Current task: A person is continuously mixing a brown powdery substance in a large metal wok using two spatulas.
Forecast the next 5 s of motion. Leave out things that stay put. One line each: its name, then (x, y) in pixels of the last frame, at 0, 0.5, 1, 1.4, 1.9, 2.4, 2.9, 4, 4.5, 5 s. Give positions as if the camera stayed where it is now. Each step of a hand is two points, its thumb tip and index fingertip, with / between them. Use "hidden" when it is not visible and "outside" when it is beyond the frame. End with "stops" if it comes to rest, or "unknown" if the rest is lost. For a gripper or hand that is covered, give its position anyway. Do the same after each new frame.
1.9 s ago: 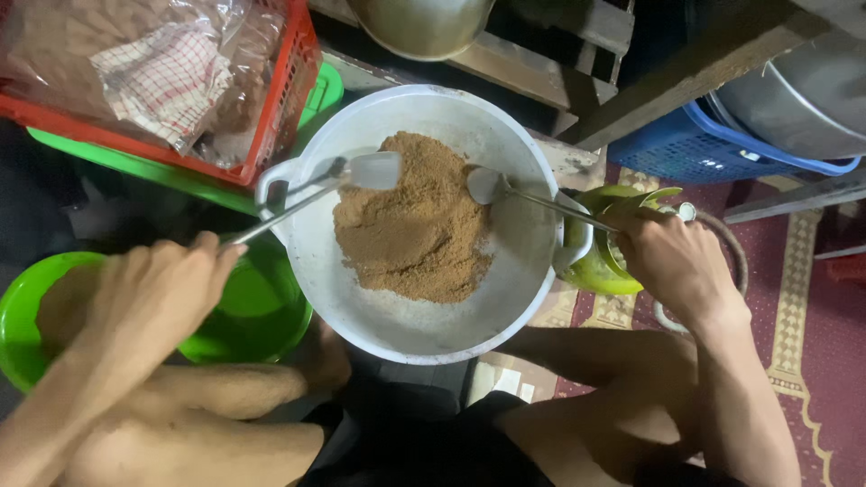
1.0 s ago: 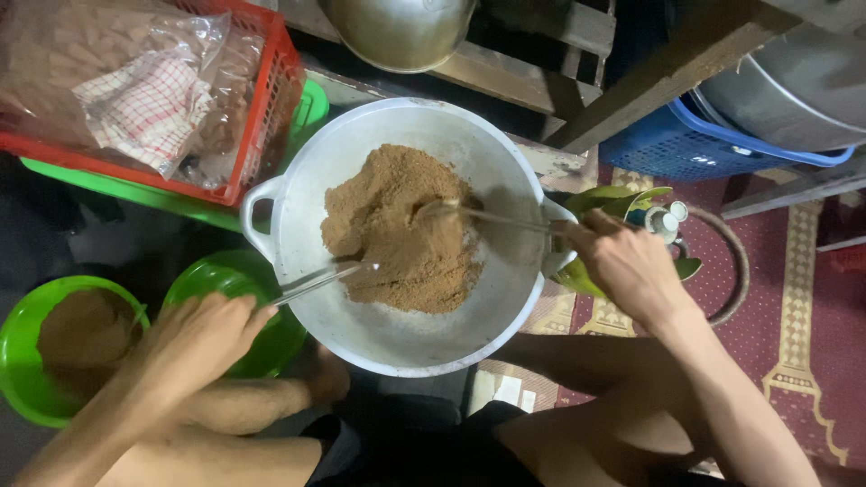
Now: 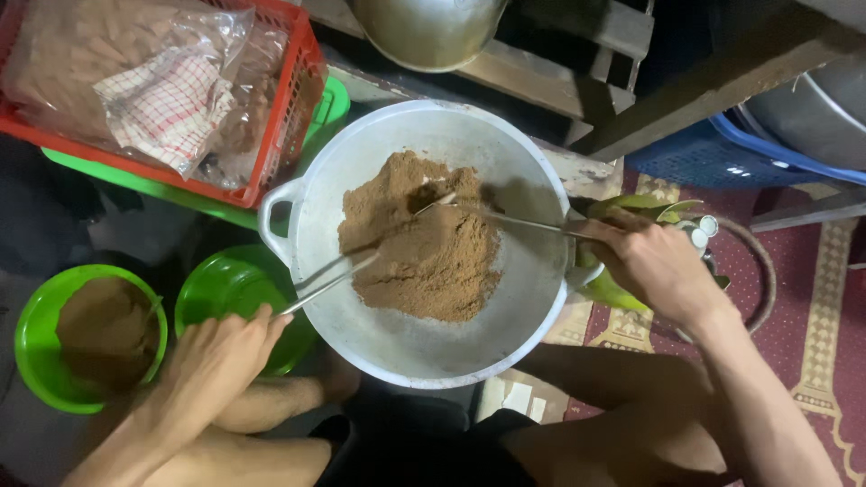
perforated metal spatula: (332, 284) (304, 250) (341, 256) (351, 248) (303, 275) (341, 278) (305, 259) (367, 230) (322, 249) (344, 301)
long-handled metal spatula: (503, 218) (538, 259) (519, 261) (512, 255) (533, 202) (510, 238) (519, 202) (474, 246) (530, 176) (497, 213)
left hand: (285, 325)/(255, 330) (234, 280)/(184, 294) (296, 274)/(255, 306) (291, 284)/(279, 294) (227, 321)/(197, 342) (295, 287)/(242, 316) (242, 299)/(206, 321) (325, 266)/(312, 283) (240, 316)/(211, 326) (287, 310)/(244, 313)
right hand: (592, 247)/(569, 225) (634, 283)/(605, 285) (573, 283)/(557, 267) (597, 296)/(582, 286) (607, 236)/(606, 235) (559, 263)/(553, 260) (680, 248)/(664, 257) (571, 276)/(538, 266) (634, 194)/(602, 169) (554, 217)/(545, 214)

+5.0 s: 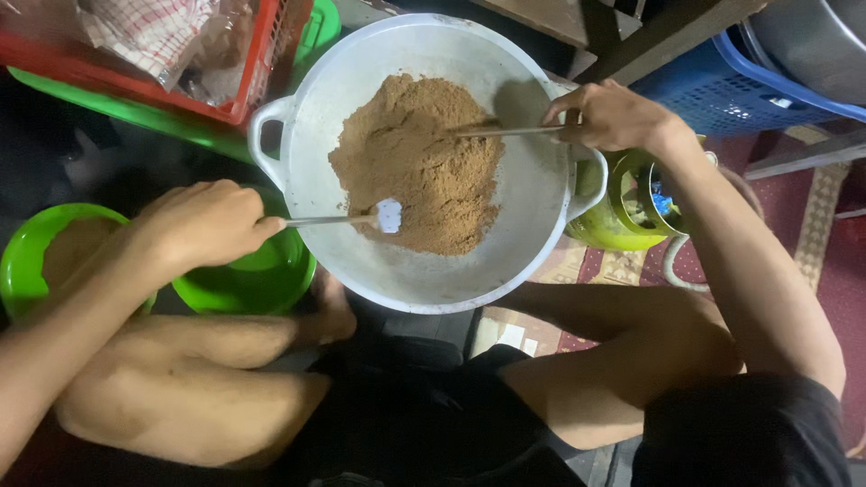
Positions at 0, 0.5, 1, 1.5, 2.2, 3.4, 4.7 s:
perforated metal spatula: (341, 219) (359, 215) (292, 149) (375, 149) (318, 161) (362, 177) (299, 186)
long-handled metal spatula: (498, 131) (481, 126) (536, 193) (480, 196) (545, 89) (507, 110) (516, 126)
left hand: (284, 223)/(238, 228) (330, 232)/(314, 247) (223, 172)/(173, 186) (336, 166)/(310, 202) (240, 213)/(223, 224) (293, 216)/(260, 236) (238, 210)/(207, 236)
right hand: (557, 133)/(547, 132) (566, 148)/(558, 144) (600, 195)/(592, 200) (565, 208)/(554, 216) (629, 142)/(633, 108) (612, 138)/(580, 112) (615, 169)/(596, 131)

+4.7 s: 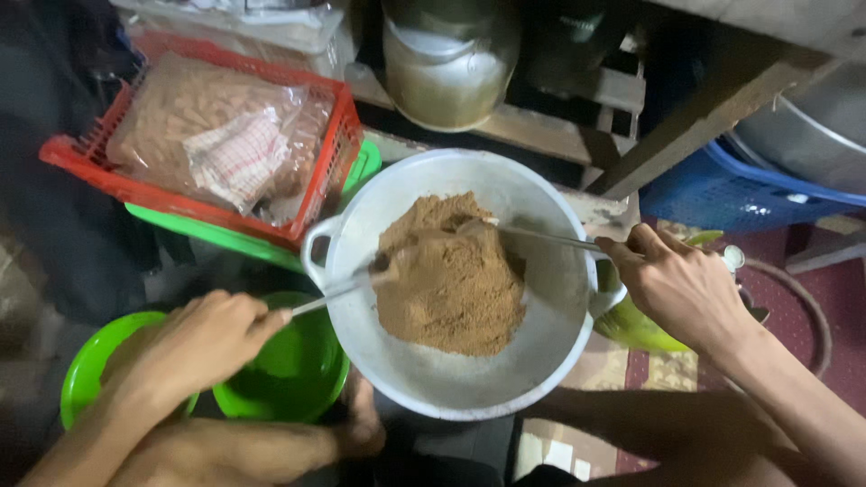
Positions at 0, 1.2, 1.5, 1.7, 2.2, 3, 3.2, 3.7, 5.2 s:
perforated metal spatula: (341, 292) (339, 315) (376, 311) (381, 316) (357, 264) (407, 271) (389, 291) (351, 309) (351, 267)
long-handled metal spatula: (530, 234) (546, 269) (528, 275) (524, 262) (560, 270) (511, 295) (511, 285) (537, 222) (547, 288)
left hand: (288, 314)/(259, 339) (293, 322)/(249, 330) (332, 323)/(286, 344) (345, 337)/(326, 363) (296, 296)/(263, 314) (371, 297)/(357, 318) (354, 326)/(339, 346) (274, 355)/(253, 368) (278, 326)/(259, 336)
right hand: (629, 267)/(603, 234) (601, 274)/(607, 281) (580, 287)/(564, 282) (596, 289)/(573, 259) (636, 274)/(662, 288) (593, 320)/(567, 311) (627, 312)/(580, 291) (600, 242)/(610, 240) (716, 344)/(702, 337)

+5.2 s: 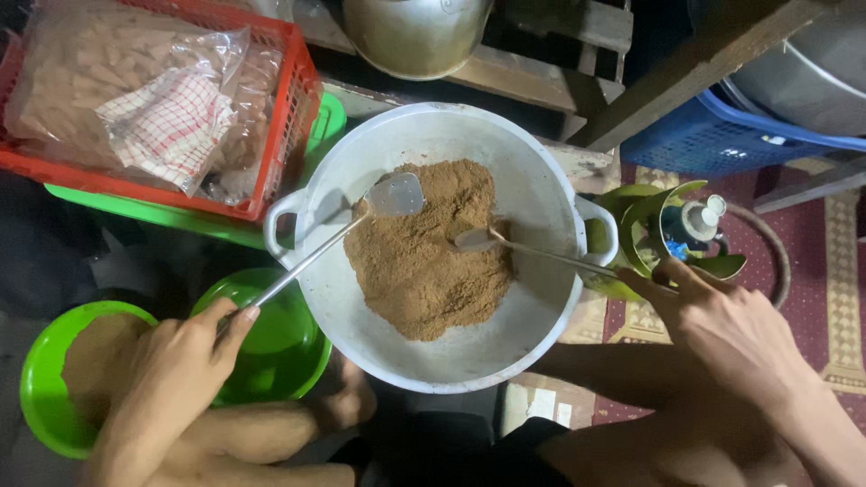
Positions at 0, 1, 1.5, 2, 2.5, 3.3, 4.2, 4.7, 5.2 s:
perforated metal spatula: (327, 246) (344, 282) (353, 295) (345, 306) (341, 302) (329, 301) (318, 300) (338, 289) (374, 323)
long-handled metal spatula: (539, 253) (497, 283) (526, 264) (493, 268) (486, 293) (462, 308) (520, 319) (533, 291) (531, 261)
left hand: (252, 320)/(233, 330) (287, 360)/(267, 364) (308, 378)/(285, 386) (296, 379)/(275, 392) (286, 389)/(265, 395) (268, 393)/(254, 408) (262, 387)/(237, 406) (298, 369)/(279, 373) (335, 398)/(320, 395)
right hand: (711, 305)/(696, 297) (573, 358)/(550, 315) (589, 354)/(576, 308) (552, 341)/(533, 299) (563, 374)/(537, 328) (532, 376)/(511, 339) (608, 397)/(589, 368) (595, 361)/(574, 325) (594, 331)/(575, 290)

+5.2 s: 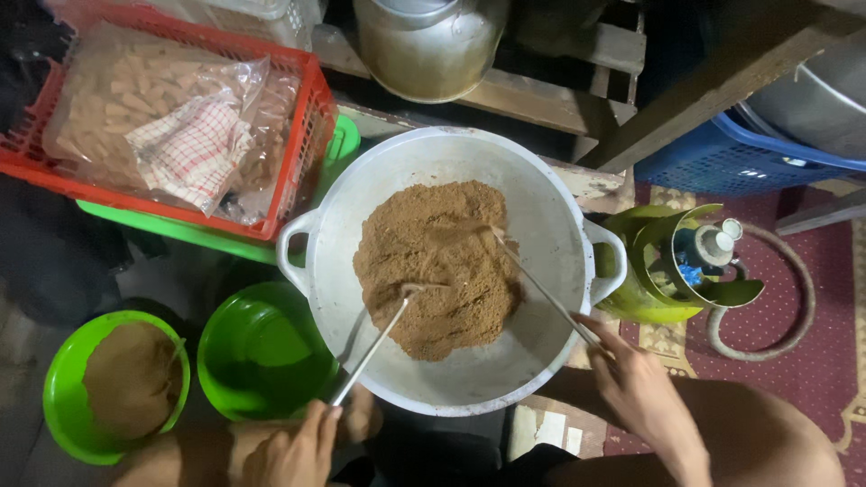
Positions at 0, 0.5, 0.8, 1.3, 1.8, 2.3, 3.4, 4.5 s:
perforated metal spatula: (379, 340) (337, 289) (361, 317) (365, 308) (337, 314) (316, 345) (333, 319) (354, 359)
long-handled metal spatula: (536, 284) (558, 276) (548, 310) (519, 325) (517, 268) (561, 290) (532, 241) (550, 324)
left hand: (338, 415)/(323, 410) (301, 370)/(283, 377) (317, 401)/(301, 408) (319, 395)/(307, 395) (284, 417)/(275, 415) (246, 436)/(241, 454) (261, 420)/(254, 416) (295, 440)/(267, 443)
right hand: (598, 357)/(580, 314) (621, 356)/(609, 327) (616, 384)/(603, 354) (569, 373)/(552, 343) (582, 339)/(567, 304) (644, 382)/(632, 350) (588, 301)/(579, 279) (621, 370)/(601, 343)

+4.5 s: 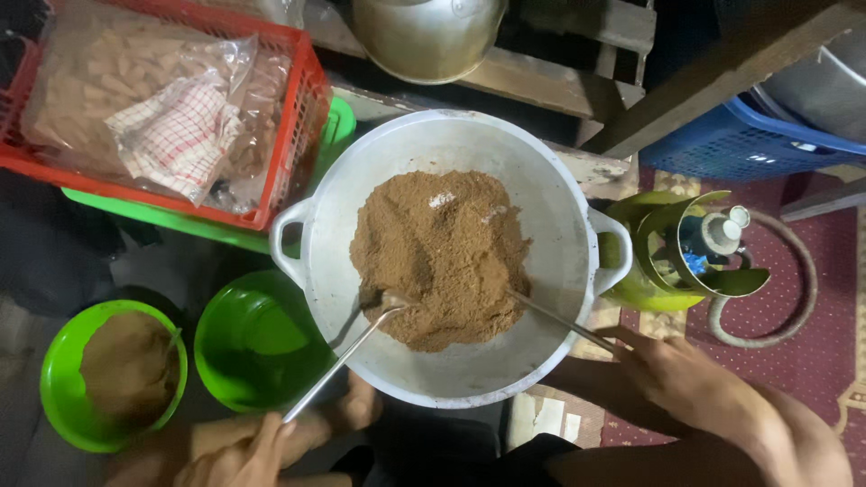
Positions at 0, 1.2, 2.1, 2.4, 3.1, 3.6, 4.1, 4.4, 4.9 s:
perforated metal spatula: (352, 349) (339, 365) (374, 305) (326, 323) (393, 362) (366, 360) (371, 305) (321, 335) (323, 333)
long-handled metal spatula: (552, 315) (526, 279) (534, 285) (560, 253) (544, 253) (560, 303) (548, 278) (539, 214) (477, 248)
left hand: (293, 432)/(265, 435) (270, 439)/(253, 432) (323, 375)/(303, 380) (258, 410)/(243, 414) (329, 424)/(315, 422) (307, 431)/(294, 428) (311, 382)/(298, 373) (243, 417)/(223, 421) (261, 406)/(243, 400)
right hand: (624, 362)/(604, 334) (615, 320)/(593, 299) (587, 332)/(569, 304) (647, 329)/(634, 290) (630, 296)/(609, 277) (630, 333)/(604, 316) (629, 348)/(609, 293) (613, 273)/(602, 239) (549, 270)/(517, 256)

